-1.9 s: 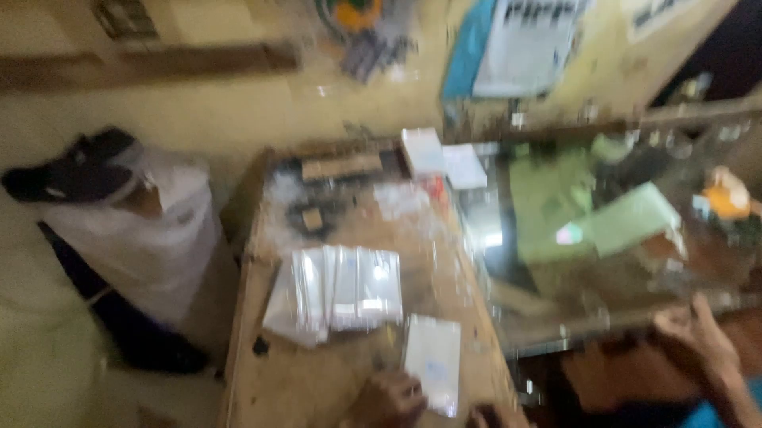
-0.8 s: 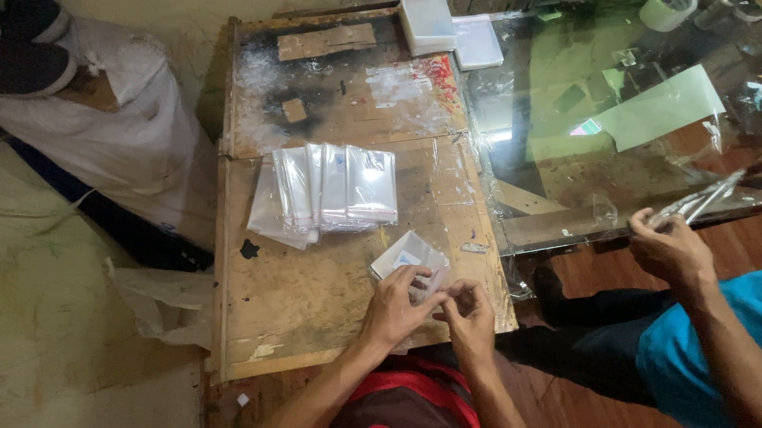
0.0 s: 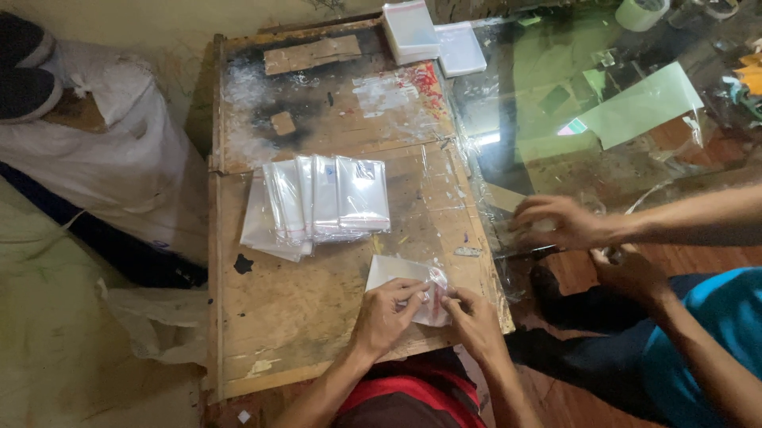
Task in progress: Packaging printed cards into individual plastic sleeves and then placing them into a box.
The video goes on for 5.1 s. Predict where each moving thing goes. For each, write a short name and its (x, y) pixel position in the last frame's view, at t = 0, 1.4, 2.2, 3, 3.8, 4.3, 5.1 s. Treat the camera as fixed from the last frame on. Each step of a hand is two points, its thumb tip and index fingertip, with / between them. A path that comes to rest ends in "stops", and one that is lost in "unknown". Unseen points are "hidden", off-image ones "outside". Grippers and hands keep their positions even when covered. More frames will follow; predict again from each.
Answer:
stack of clear plastic sleeves: (407, 289) (394, 287) (395, 284) (391, 283) (403, 291) (397, 312) (415, 276)
left hand: (421, 295)/(430, 285) (382, 307)/(384, 278) (428, 296)/(409, 278) (410, 322)/(413, 281) (388, 278)/(387, 252) (383, 307)/(388, 299) (392, 280)/(389, 265)
right hand: (444, 300)/(438, 298) (422, 285)/(417, 286) (423, 291)/(417, 287) (443, 281)/(422, 273) (412, 283)/(410, 271) (414, 303)/(421, 306) (432, 278)/(432, 263)

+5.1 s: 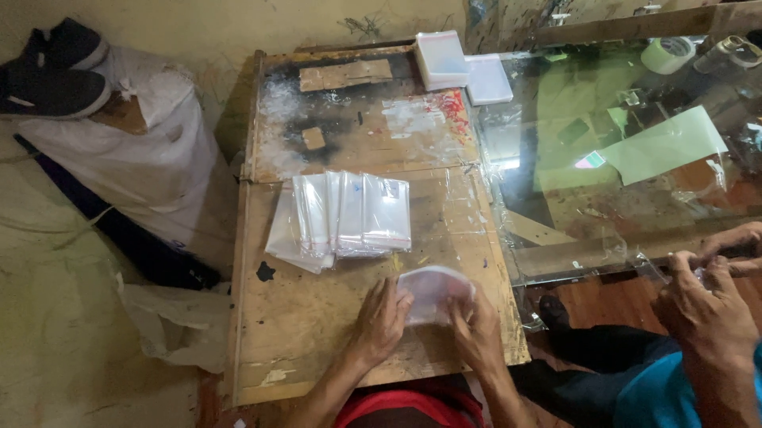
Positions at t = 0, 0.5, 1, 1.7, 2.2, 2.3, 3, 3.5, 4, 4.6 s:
stack of clear plastic sleeves: (433, 296) (435, 298) (434, 293) (432, 289) (433, 280) (431, 281) (434, 280) (439, 266) (529, 92) (496, 59)
left hand: (410, 298)/(408, 283) (400, 311)/(409, 288) (410, 301)/(410, 288) (399, 297)/(405, 281) (400, 289)/(395, 278) (402, 292)/(385, 268) (400, 289)/(384, 267) (409, 270)/(411, 260) (525, 133)/(514, 133) (522, 88)/(492, 87)
right hand: (450, 300)/(450, 284) (441, 299)/(449, 290) (447, 301)/(463, 280) (453, 294)/(458, 276) (456, 287)/(455, 278) (454, 289)/(454, 274) (459, 287)/(457, 281) (475, 253)/(471, 252) (527, 68)/(521, 69) (489, 44)/(486, 40)

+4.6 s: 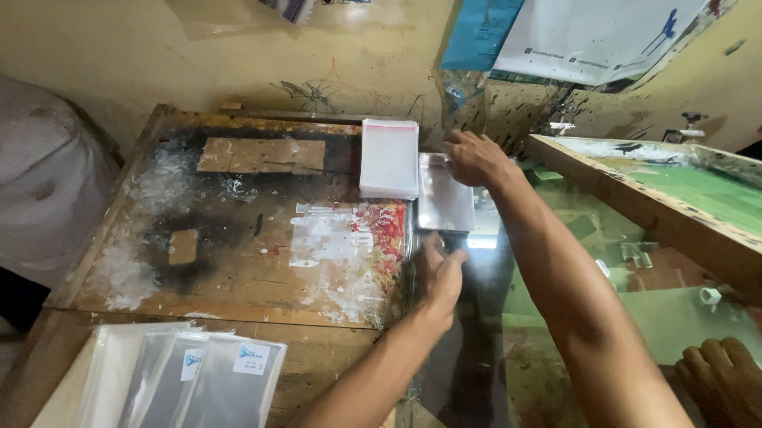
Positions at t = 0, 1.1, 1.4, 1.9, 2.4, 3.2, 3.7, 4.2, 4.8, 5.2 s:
stack of clear plastic sleeves: (445, 193) (436, 221) stops
stack of clear plastic sleeves: (236, 386) (231, 405) outside outside outside outside outside outside outside outside
left hand: (463, 255)/(432, 233) outside outside outside outside outside outside outside outside outside
right hand: (447, 162)/(446, 153) outside outside outside outside outside outside outside outside outside

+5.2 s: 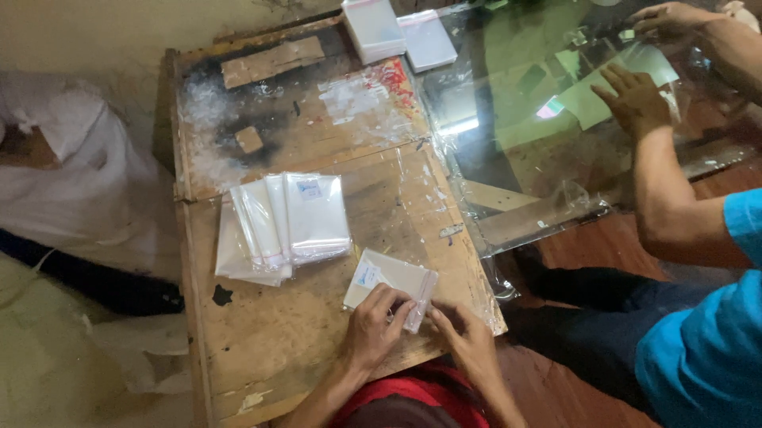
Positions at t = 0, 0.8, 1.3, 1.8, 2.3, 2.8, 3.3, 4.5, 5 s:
stack of clear plastic sleeves: (391, 288) (381, 299) (388, 301) (378, 303) (382, 305) (380, 307) (389, 313) (381, 305) (380, 307)
clear plastic wrapper with label: (391, 288) (384, 299) (392, 301) (385, 302) (388, 305) (386, 306) (393, 313) (74, 410) hidden
left hand: (411, 303)/(409, 303) (413, 307)/(405, 305) (403, 304)/(398, 300) (411, 307)/(396, 294) (401, 299)/(400, 291) (404, 307)/(389, 296) (403, 310)/(392, 310) (217, 367)/(191, 363) (407, 308)/(387, 299)
right hand: (434, 315)/(432, 307) (418, 301)/(414, 305) (434, 299)/(425, 303) (415, 312)/(411, 306) (432, 313)/(413, 306) (413, 315)/(408, 320) (414, 312)/(421, 322) (407, 303)/(408, 288) (408, 310)/(403, 294)

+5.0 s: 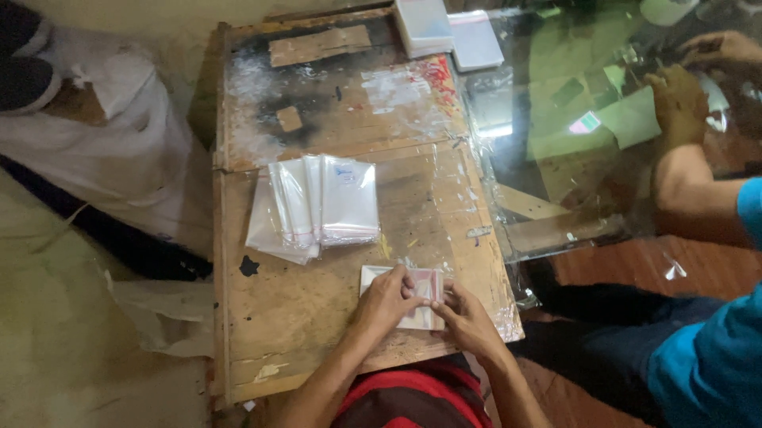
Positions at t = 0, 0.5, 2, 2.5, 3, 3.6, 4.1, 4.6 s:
left hand: (429, 302)/(410, 291) (424, 299)/(413, 290) (405, 300)/(406, 270) (394, 288)/(397, 271) (400, 289)/(406, 283) (411, 286)/(404, 281) (405, 292)/(400, 274) (399, 290)/(399, 275)
right hand: (431, 303)/(427, 288) (431, 305)/(428, 282) (430, 308)/(433, 280) (429, 309)/(431, 282) (429, 309)/(432, 283) (442, 304)/(427, 285) (416, 305)/(416, 298) (423, 311)/(425, 290)

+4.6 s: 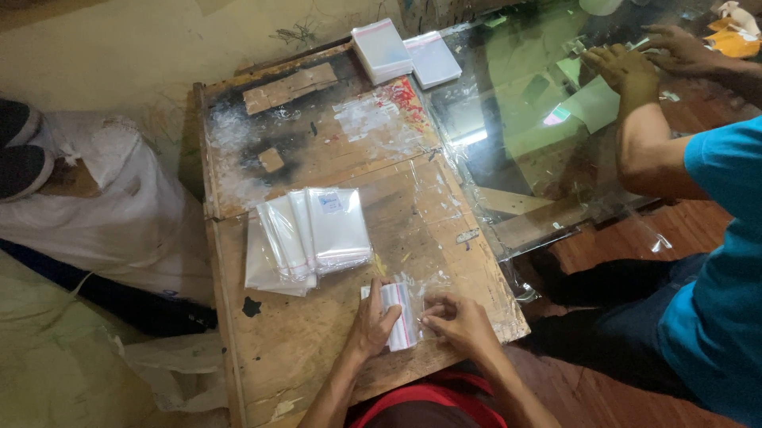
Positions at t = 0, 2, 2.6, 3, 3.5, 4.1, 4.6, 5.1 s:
stack of clear plastic sleeves: (394, 314) (418, 296) (417, 297) (426, 307) (429, 308) (427, 306) (427, 303) (434, 284)
right hand: (422, 321)/(422, 301) (455, 303)/(446, 302) (456, 305)/(454, 295) (451, 306)/(456, 277) (451, 306)/(451, 292) (450, 303)/(449, 289) (461, 298)/(453, 294) (474, 276)/(471, 280)

